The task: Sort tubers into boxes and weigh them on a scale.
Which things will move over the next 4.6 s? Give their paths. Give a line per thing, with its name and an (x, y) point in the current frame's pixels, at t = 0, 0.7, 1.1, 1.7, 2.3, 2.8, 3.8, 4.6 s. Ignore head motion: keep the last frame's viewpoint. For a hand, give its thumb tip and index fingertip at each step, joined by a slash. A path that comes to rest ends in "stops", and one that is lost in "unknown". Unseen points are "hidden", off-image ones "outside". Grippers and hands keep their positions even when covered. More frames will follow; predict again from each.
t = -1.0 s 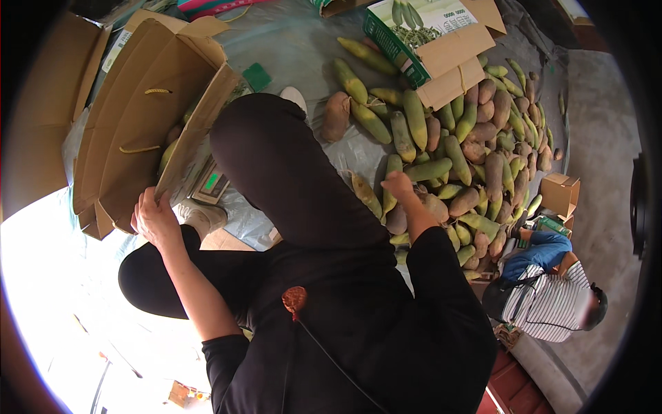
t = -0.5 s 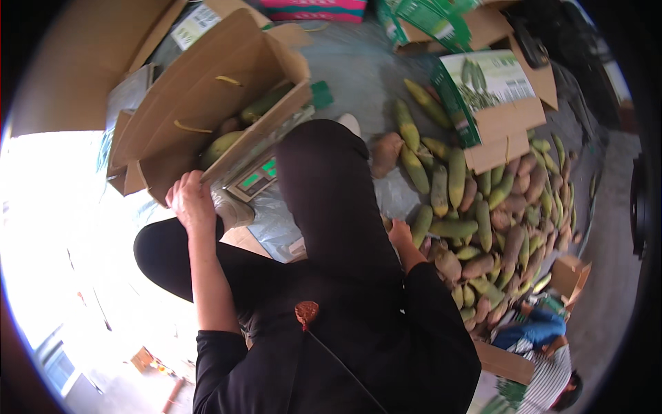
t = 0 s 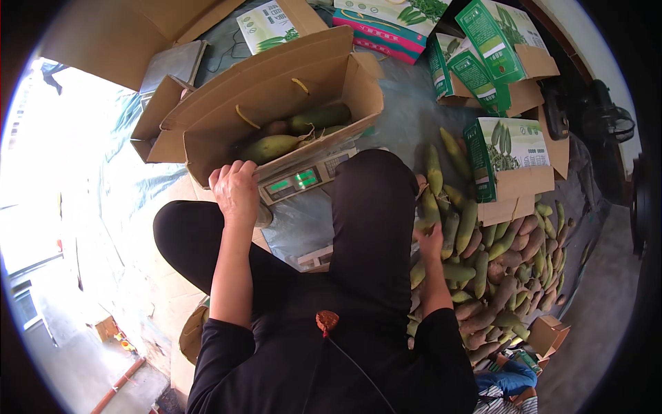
long green radish: (428, 210) (318, 72) (303, 110) stops
pale green radish with roots: (433, 169) (433, 169) (433, 169) (433, 169) (431, 171) (447, 169) (326, 125) (326, 125)
tapered green radish: (429, 212) (429, 212) (429, 212) (429, 212) (429, 212) (429, 212) (429, 212) (426, 199)
left hand: (254, 177)/(253, 171) (249, 175)/(253, 173) (250, 175)/(248, 164) (250, 174)/(246, 167) (250, 177)/(248, 172) (254, 175)/(251, 170) (257, 174)/(254, 170) (256, 169)/(247, 157)
right hand: (416, 231)/(429, 219) (302, 107)/(304, 50) (359, 99)/(367, 69) (437, 209)/(443, 204) (432, 197)/(434, 199) (461, 155)/(462, 157) (312, 90)/(326, 76) (416, 207)/(416, 205)

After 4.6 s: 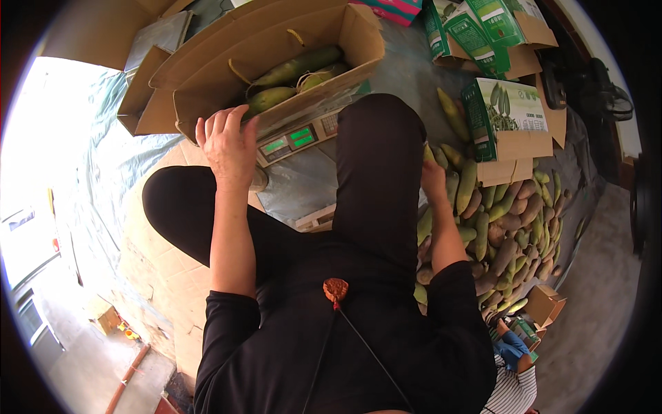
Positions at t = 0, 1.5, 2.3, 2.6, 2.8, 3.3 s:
tapered green radish: (428, 158) (438, 140) (448, 148) (439, 164) (432, 182) hidden
left hand: (255, 119)/(246, 107) (236, 115)/(232, 107) (248, 106)/(242, 101) (237, 111)/(231, 105) (232, 114)/(225, 108) (174, 112)/(166, 101)
right hand: (420, 165)/(419, 163) (425, 159)/(428, 158) (446, 157)/(455, 156) (441, 168)/(440, 168) (425, 191)/(430, 188) (442, 133)/(444, 129)

